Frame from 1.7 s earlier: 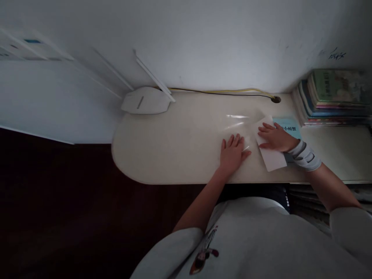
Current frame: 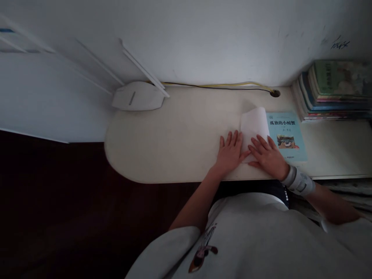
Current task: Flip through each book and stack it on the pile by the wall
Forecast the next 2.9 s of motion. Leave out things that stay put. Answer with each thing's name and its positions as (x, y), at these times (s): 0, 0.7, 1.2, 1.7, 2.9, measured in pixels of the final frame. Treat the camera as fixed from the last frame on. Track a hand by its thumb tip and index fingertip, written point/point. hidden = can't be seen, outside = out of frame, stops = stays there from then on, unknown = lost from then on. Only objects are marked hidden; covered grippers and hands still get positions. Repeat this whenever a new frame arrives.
white paper sheet with clear film: (255, 134) (255, 139) (254, 136) (253, 137) (249, 139)
left hand: (250, 150)/(241, 134) (247, 147)/(238, 130) (269, 160)/(273, 151) (269, 160)/(272, 150) (279, 155)/(267, 136)
right hand: (251, 162)/(248, 148) (255, 128)/(255, 116) (260, 113)/(257, 108) (259, 113)/(259, 114) (257, 124)/(256, 114)

